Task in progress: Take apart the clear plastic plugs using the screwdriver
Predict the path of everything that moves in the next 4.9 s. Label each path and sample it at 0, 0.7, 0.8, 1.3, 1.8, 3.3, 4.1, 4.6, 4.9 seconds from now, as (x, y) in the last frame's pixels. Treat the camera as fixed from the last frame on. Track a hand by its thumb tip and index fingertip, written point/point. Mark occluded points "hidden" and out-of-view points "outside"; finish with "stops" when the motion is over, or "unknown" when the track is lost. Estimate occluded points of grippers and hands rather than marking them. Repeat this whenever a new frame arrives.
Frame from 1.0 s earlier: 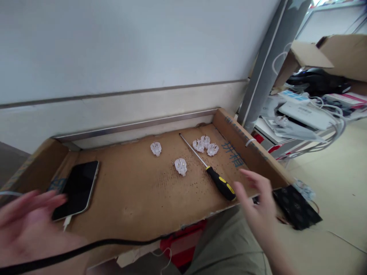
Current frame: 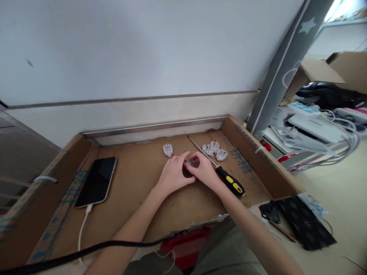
black and yellow screwdriver: (221, 173) (221, 173) (221, 173) (221, 173) (221, 173) (243, 130) (273, 143) (273, 135) (276, 136)
clear plastic plug: (192, 164) (194, 172) (194, 172) (194, 172) (194, 172) (196, 176) stops
left hand: (192, 177)/(190, 153) (187, 164)/(186, 158) (187, 164)/(186, 158) (187, 163)/(186, 163) (189, 163)/(187, 155) (202, 177)/(203, 177) stops
right hand: (186, 163)/(190, 161) (189, 157)/(192, 152) (187, 157)/(191, 156) (189, 155)/(191, 149) (197, 148)/(193, 149) (260, 105)/(255, 112) (283, 107)/(274, 130) (282, 102)/(274, 122) (286, 100)/(276, 125)

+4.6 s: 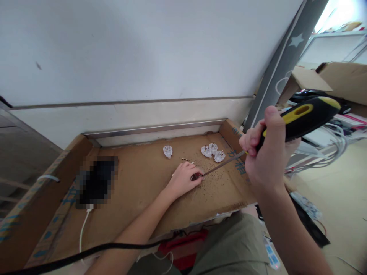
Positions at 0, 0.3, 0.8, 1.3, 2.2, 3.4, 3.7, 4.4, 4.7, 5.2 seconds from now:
black and yellow screwdriver: (264, 137) (266, 138) (264, 143) (261, 143) (256, 143) (227, 125) (221, 128) (237, 136) (234, 136) (230, 145)
right hand: (270, 109)/(265, 126) (273, 108)/(266, 128) (269, 111)/(267, 130) (268, 114)/(265, 132) (272, 103)/(256, 126) (239, 91)/(225, 117) (216, 110)/(206, 119) (256, 71)/(261, 97) (245, 84)/(247, 101) (242, 89)/(240, 109)

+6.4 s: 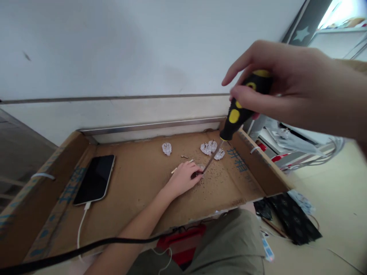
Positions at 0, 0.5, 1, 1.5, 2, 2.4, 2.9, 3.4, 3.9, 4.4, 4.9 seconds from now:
black and yellow screwdriver: (228, 129) (238, 135) (241, 136) (233, 139) stops
right hand: (237, 98)/(230, 91) (287, 64)/(281, 59) (253, 138)/(250, 113) (247, 138)/(243, 116) (246, 141)/(242, 115) (248, 139)/(244, 115) (248, 139)/(243, 116) (249, 139)/(245, 117) (249, 141)/(244, 118) (249, 141)/(246, 116) (250, 139)/(247, 115)

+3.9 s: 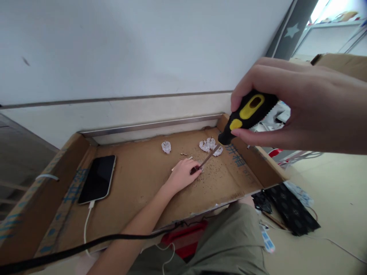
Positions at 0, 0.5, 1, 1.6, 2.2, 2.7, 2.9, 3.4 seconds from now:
black and yellow screwdriver: (228, 133) (229, 132) (228, 133) (220, 127) (216, 127) stops
right hand: (241, 133)/(236, 112) (241, 133)/(237, 111) (242, 132)/(239, 109) (234, 124)/(221, 108) (214, 116)/(231, 93) unknown

